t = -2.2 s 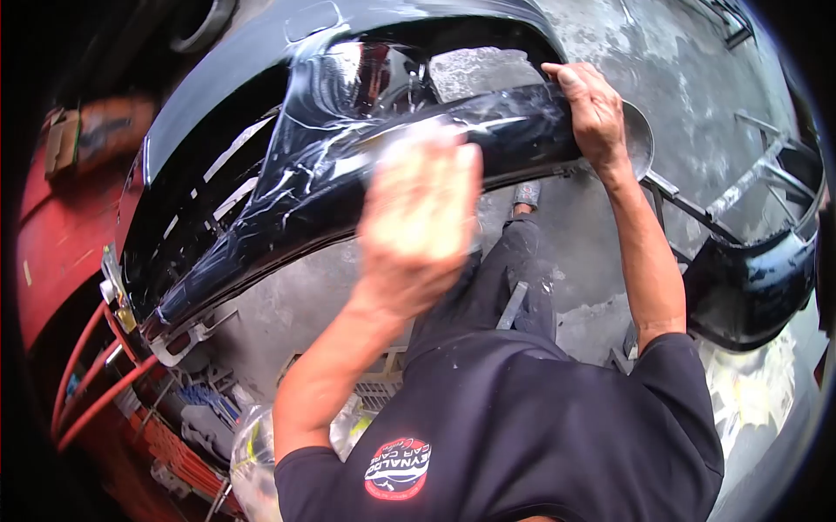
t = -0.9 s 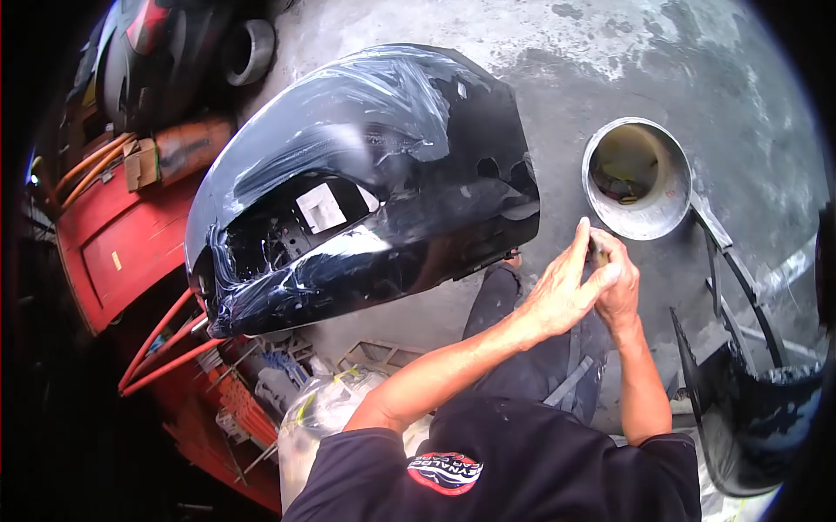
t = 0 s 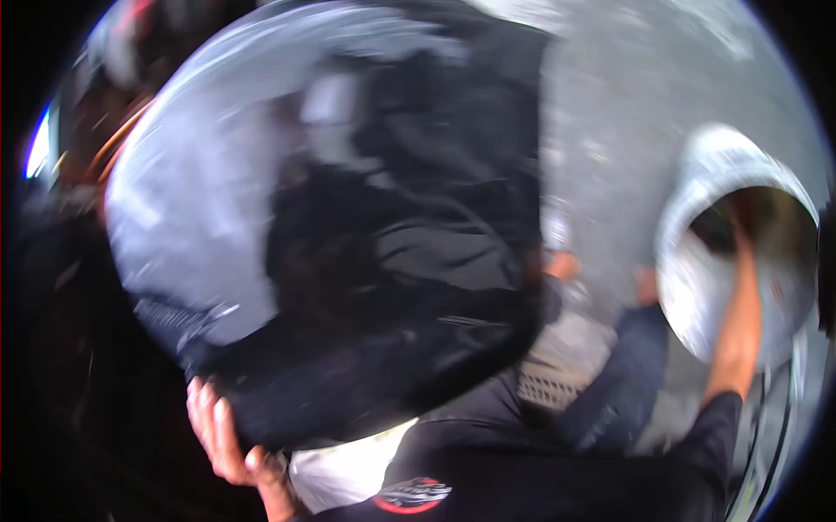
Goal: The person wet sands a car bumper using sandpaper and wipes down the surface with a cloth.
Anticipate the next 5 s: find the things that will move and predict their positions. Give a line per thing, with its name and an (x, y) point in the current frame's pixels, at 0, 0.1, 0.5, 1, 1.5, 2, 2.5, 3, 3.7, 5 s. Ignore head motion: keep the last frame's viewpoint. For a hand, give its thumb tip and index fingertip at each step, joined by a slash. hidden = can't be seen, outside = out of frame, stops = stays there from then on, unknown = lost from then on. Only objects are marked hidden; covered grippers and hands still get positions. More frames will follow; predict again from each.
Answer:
grey sandpaper sheet with yellow backing: (730, 334) (738, 319) (755, 271) outside outside outside outside (183, 472) (191, 440) (181, 396)
yellow-green cloth: (735, 314) (736, 299) (736, 258) outside (170, 411) (317, 424) (183, 424) (151, 389) (149, 355) (151, 350)
left hand: (258, 462)/(216, 396) (255, 470)/(214, 405) (286, 491)/(261, 458) outside (180, 390)/(172, 377) (343, 477)/(277, 434) (196, 434)/(193, 404) (182, 387)/(181, 359) (183, 388)/(189, 362) (184, 389)/(192, 365)
right hand: (724, 192)/(726, 183) (718, 195)/(719, 188) (754, 265)/(757, 247) outside outside outside outside/(255, 520) (198, 462)/(165, 425) (203, 462)/(190, 390) (186, 403)/(187, 368)

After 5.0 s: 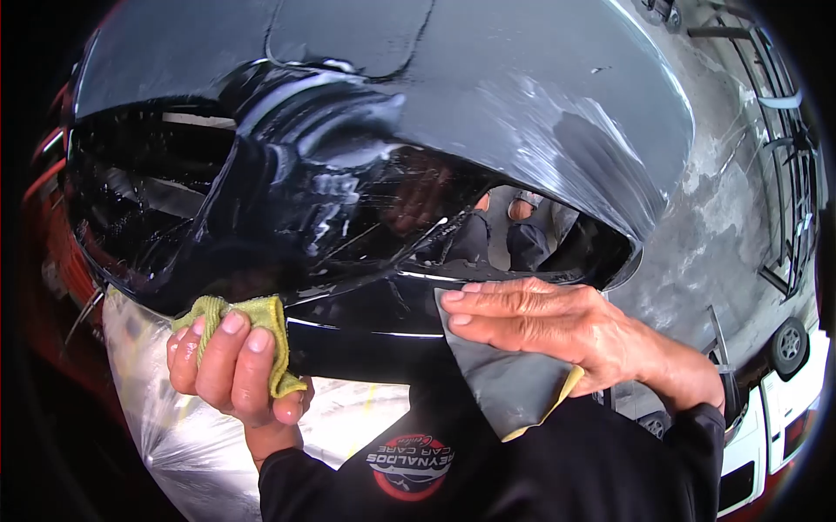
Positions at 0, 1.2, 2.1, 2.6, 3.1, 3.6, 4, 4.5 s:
grey sandpaper sheet with yellow backing: (503, 372) (408, 409) (366, 405) (320, 398) (614, 387) (424, 426) (257, 321) (299, 258)
yellow-green cloth: (246, 337) (210, 350) (194, 362) (176, 375) (428, 354) (120, 302) (110, 297) (109, 291)
left hand: (285, 414)/(255, 333) (228, 424)/(208, 357) (202, 427)/(190, 361) (192, 430)/(172, 362) (529, 378)/(514, 339) (130, 310)/(126, 281) (111, 315)/(115, 278) (115, 310)/(118, 279)
right hand: (525, 365)/(439, 320) (426, 388)/(351, 352) (394, 396)/(321, 358) (367, 391)/(289, 358) (595, 398)/(577, 337) (425, 404)/(347, 399) (320, 322)/(204, 281) (363, 286)/(212, 233)

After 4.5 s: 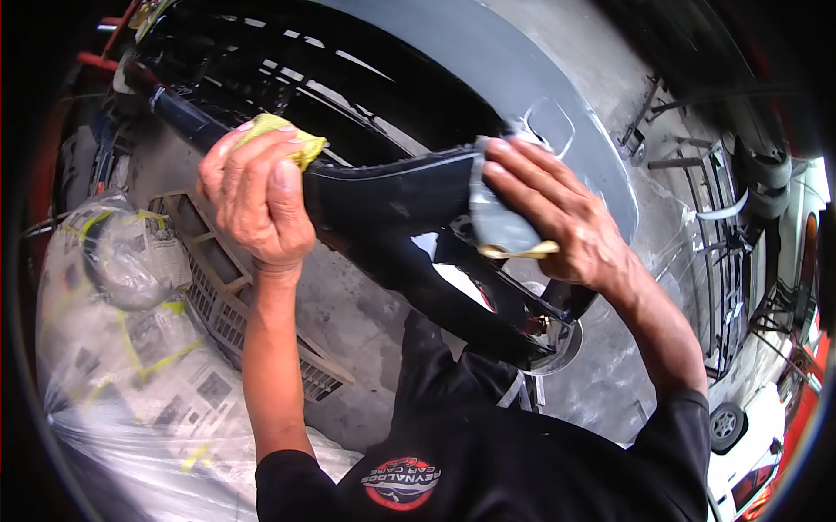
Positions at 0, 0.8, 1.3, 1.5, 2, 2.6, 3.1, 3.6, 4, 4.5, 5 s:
grey sandpaper sheet with yellow backing: (503, 209) (537, 218) (506, 190) (529, 208) (523, 150) (572, 248) (524, 210) (565, 238) (558, 178) (567, 234) (545, 219)
yellow-green cloth: (285, 138) (284, 143) (299, 143) stops
right hand: (505, 245)/(475, 169) (531, 239)/(526, 170) (527, 228)/(525, 155) (539, 233)/(528, 163) (540, 181)/(528, 115) (565, 263)/(575, 201) (548, 240)/(549, 175) (554, 253)/(570, 193) (558, 228)/(567, 160) (564, 253)/(576, 190) (553, 240)/(557, 182)

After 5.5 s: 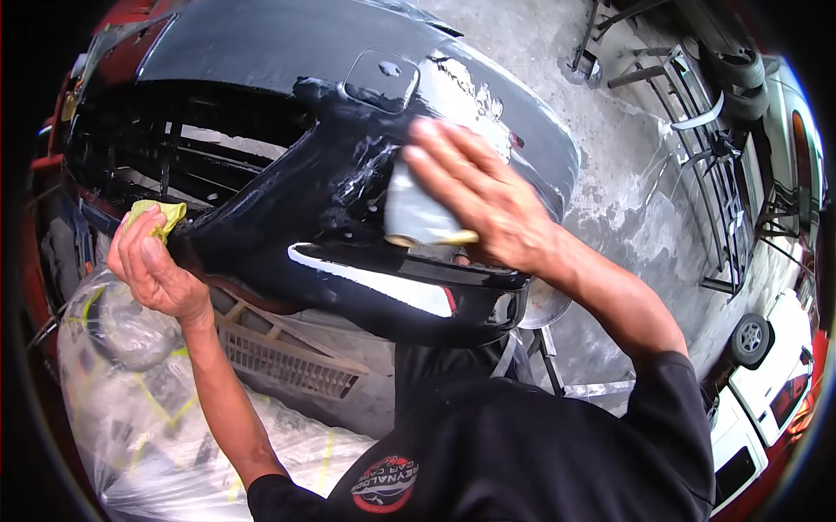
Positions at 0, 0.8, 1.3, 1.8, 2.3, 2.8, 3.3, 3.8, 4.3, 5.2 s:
grey sandpaper sheet with yellow backing: (423, 206) (407, 189) (298, 157) (604, 159) (602, 188) (575, 193) (495, 269) (442, 176) (408, 171) (349, 138)
yellow-green cloth: (159, 217) (157, 216) (156, 218) (221, 207) (357, 268) (256, 304) (449, 333) (232, 312) (154, 214) (155, 207)
left hand: (146, 238)/(159, 212) (148, 237)/(160, 213) (150, 230)/(159, 210) (354, 75)/(333, 70) (505, 222)/(490, 213) (352, 198)/(355, 140) (467, 283)/(461, 253) (176, 236)/(164, 205) (138, 197)/(131, 185) (135, 198)/(129, 185)
right hand: (450, 218)/(417, 152) (438, 199)/(374, 138) (357, 148)/(299, 100) (593, 162)/(589, 143) (589, 192)/(596, 166) (570, 195)/(576, 173) (481, 347)/(486, 269) (448, 186)/(428, 133) (435, 185)/(411, 129) (370, 151)/(359, 96)

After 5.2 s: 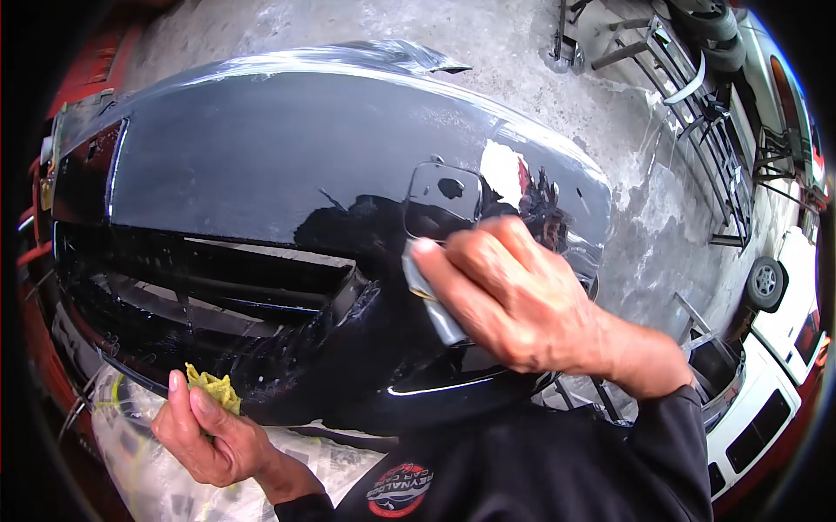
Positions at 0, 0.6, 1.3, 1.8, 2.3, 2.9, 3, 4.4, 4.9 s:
grey sandpaper sheet with yellow backing: (431, 294) (445, 243) (521, 157) (517, 149) (450, 126) (472, 120) (434, 117) (536, 213) (535, 237)
right hand: (453, 299)/(430, 240) (453, 248)/(432, 201) (485, 177)/(514, 156) (475, 166)/(501, 145) (437, 148)/(466, 126) (446, 151)/(466, 126) (418, 148)/(445, 120) (491, 199)/(517, 195) (491, 220)/(514, 210)

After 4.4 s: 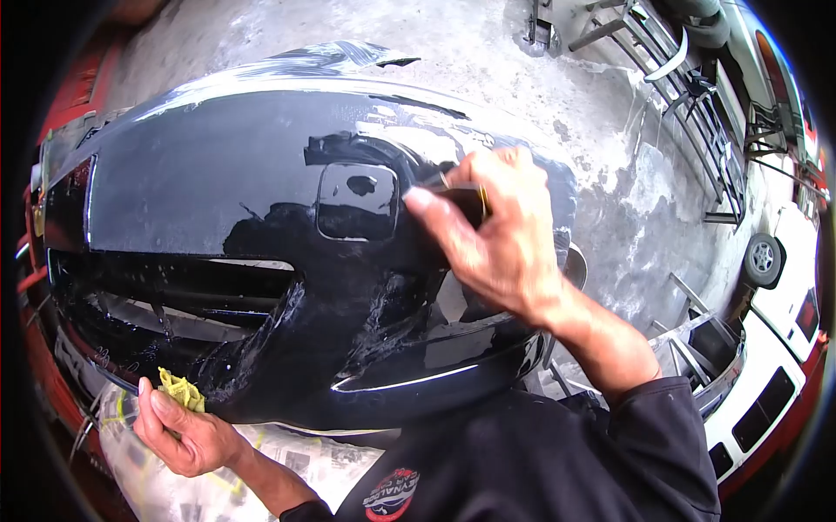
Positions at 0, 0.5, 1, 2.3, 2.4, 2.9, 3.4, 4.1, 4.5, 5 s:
grey sandpaper sheet with yellow backing: (462, 201) (464, 227) (474, 218) (429, 263) (448, 249) (448, 242) (405, 279) (488, 159) (441, 127) (368, 99)
right hand: (410, 192)/(441, 184) (413, 213)/(439, 200) (457, 206)/(433, 175) (427, 253)/(387, 243) (434, 258)/(393, 237) (444, 218)/(405, 206) (398, 269)/(397, 255) (442, 183)/(453, 151) (397, 153)/(419, 131) (344, 153)/(361, 114)

